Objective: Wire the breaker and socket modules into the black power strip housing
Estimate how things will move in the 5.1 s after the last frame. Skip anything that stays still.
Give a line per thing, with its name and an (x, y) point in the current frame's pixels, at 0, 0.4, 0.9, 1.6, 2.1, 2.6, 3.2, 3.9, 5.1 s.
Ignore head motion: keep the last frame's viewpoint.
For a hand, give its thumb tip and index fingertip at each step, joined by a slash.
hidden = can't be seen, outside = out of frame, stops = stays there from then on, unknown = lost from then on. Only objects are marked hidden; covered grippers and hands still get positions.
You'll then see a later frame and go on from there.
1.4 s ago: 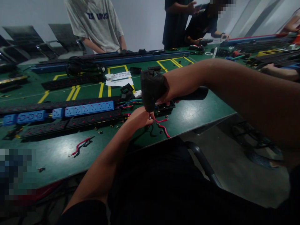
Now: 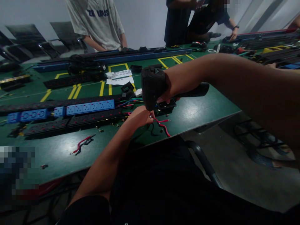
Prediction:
black cordless drill: (159, 84) (160, 85) (160, 85) (160, 87) (158, 86) (154, 88) (154, 86) (149, 88) (150, 87)
right hand: (158, 100)/(162, 97) (159, 100)/(164, 98) (160, 101)/(163, 99) (158, 105)/(162, 102) (156, 105)/(161, 101) (153, 106)/(157, 99) (150, 102)/(160, 99) (151, 107)/(156, 100) (158, 104)/(157, 100)

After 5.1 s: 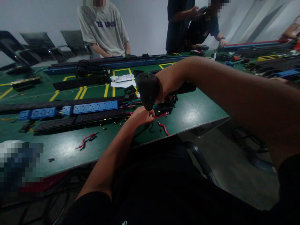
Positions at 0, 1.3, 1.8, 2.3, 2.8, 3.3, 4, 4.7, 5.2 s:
black cordless drill: (151, 88) (156, 76) (202, 108) (193, 115) (188, 114) (192, 114) stops
white wired circuit breaker: (152, 115) (151, 114) (147, 114) stops
black plastic breaker cover: hidden hidden (132, 97) (132, 97) (132, 97) (132, 97) (130, 93) (146, 102) (147, 106)
left hand: (152, 118)/(153, 117) (153, 118)/(154, 117) (145, 118)/(147, 114) (143, 115)/(143, 113) (141, 116)/(141, 115) (144, 116)/(141, 114) (144, 115)/(141, 113) stops
right hand: (158, 103)/(157, 100) (160, 91)/(159, 84) (207, 111)/(194, 97) (199, 119)/(191, 106) (196, 117)/(188, 104) (151, 95)/(147, 94) (131, 94)/(127, 92) (145, 102)/(141, 97) (147, 105)/(143, 102)

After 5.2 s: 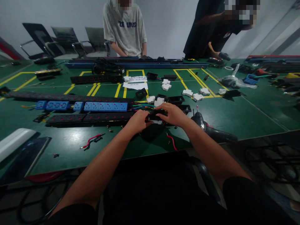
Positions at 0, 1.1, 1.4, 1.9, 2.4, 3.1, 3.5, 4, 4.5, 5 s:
white wired circuit breaker: (156, 121) hidden hidden hidden (154, 121) (154, 120) (154, 119) (154, 119) (153, 113) (153, 114)
black plastic breaker cover: (157, 114) (154, 117) (153, 117) (153, 117) (155, 116) (156, 115) (156, 114) (155, 113) (155, 108) (155, 109)
short red wire: (91, 141) (91, 141) (91, 141) (91, 141) (91, 141) (92, 130) (87, 140) (92, 139) (94, 137) (94, 137)
left hand: (152, 121)/(150, 118) (149, 122)/(154, 113) (149, 122)/(153, 115) (149, 122)/(152, 115) (136, 113)/(139, 107) (101, 127)/(102, 127) (95, 141)/(95, 139) (96, 138)/(95, 138) (122, 135)/(121, 135) (155, 133)/(157, 127)
right hand: (158, 114)/(154, 110) (156, 118)/(153, 113) (156, 119)/(152, 114) (156, 120)/(154, 114) (159, 122)/(157, 107) (160, 122)/(159, 109) (160, 121)/(159, 110) (160, 121)/(159, 108) (159, 116)/(157, 105) (158, 117)/(158, 107)

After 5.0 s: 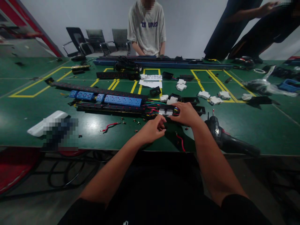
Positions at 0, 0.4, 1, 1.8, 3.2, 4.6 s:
left hand: (165, 131)/(167, 125) (166, 131)/(169, 130) (162, 116)/(163, 114) stops
right hand: (170, 116)/(170, 106) (170, 116)/(170, 106) (170, 115)/(170, 108) (169, 117)/(164, 106) stops

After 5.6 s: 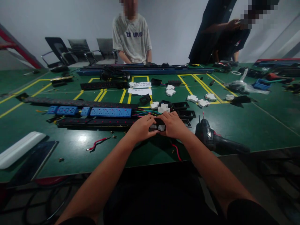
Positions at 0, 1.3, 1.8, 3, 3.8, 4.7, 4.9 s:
white wired circuit breaker: (159, 128) (157, 130) (157, 130) (156, 131) (155, 117) (157, 113) (157, 113)
black plastic breaker cover: (159, 122) (157, 124) (157, 124) (156, 125) (155, 111) (157, 107) (157, 107)
left hand: (156, 130)/(156, 125) (145, 120)/(143, 119) (144, 117)/(146, 117) (142, 114)/(143, 116) (126, 117)/(126, 120) (126, 122)/(124, 112) (130, 122)/(128, 114)
right hand: (158, 131)/(157, 118) (160, 132)/(157, 121) (160, 132)/(157, 120) (160, 133)/(156, 121) (158, 119)/(154, 109) (159, 116)/(157, 105) (160, 115)/(157, 105)

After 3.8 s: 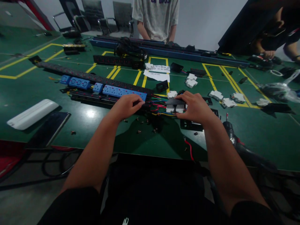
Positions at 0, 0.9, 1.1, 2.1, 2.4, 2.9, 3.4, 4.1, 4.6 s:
white wired circuit breaker: (174, 109) (178, 105) (179, 105) (180, 103) (180, 104) (179, 105) (178, 104) (175, 112) (175, 114)
black plastic breaker cover: (175, 102) (180, 98) (180, 98) (181, 97) (181, 97) (181, 98) (180, 98) (178, 106) (177, 109)
black socket module strip: (107, 103) (106, 101) (107, 102) (117, 106) stops
left hand: (143, 103)/(142, 106) (141, 109)/(140, 97) (145, 109)/(144, 99) (162, 115)/(160, 115) (157, 118)/(157, 117) (154, 120)/(154, 119) (163, 125)/(162, 124) (161, 118)/(160, 116) (166, 115)/(166, 115)
right hand: (177, 112)/(175, 99) (180, 109)/(180, 95) (180, 108)/(181, 95) (180, 108)/(182, 94) (180, 109)/(183, 95) (180, 109)/(182, 95) (178, 109)/(182, 95) (175, 116)/(178, 103) (175, 118)/(176, 107)

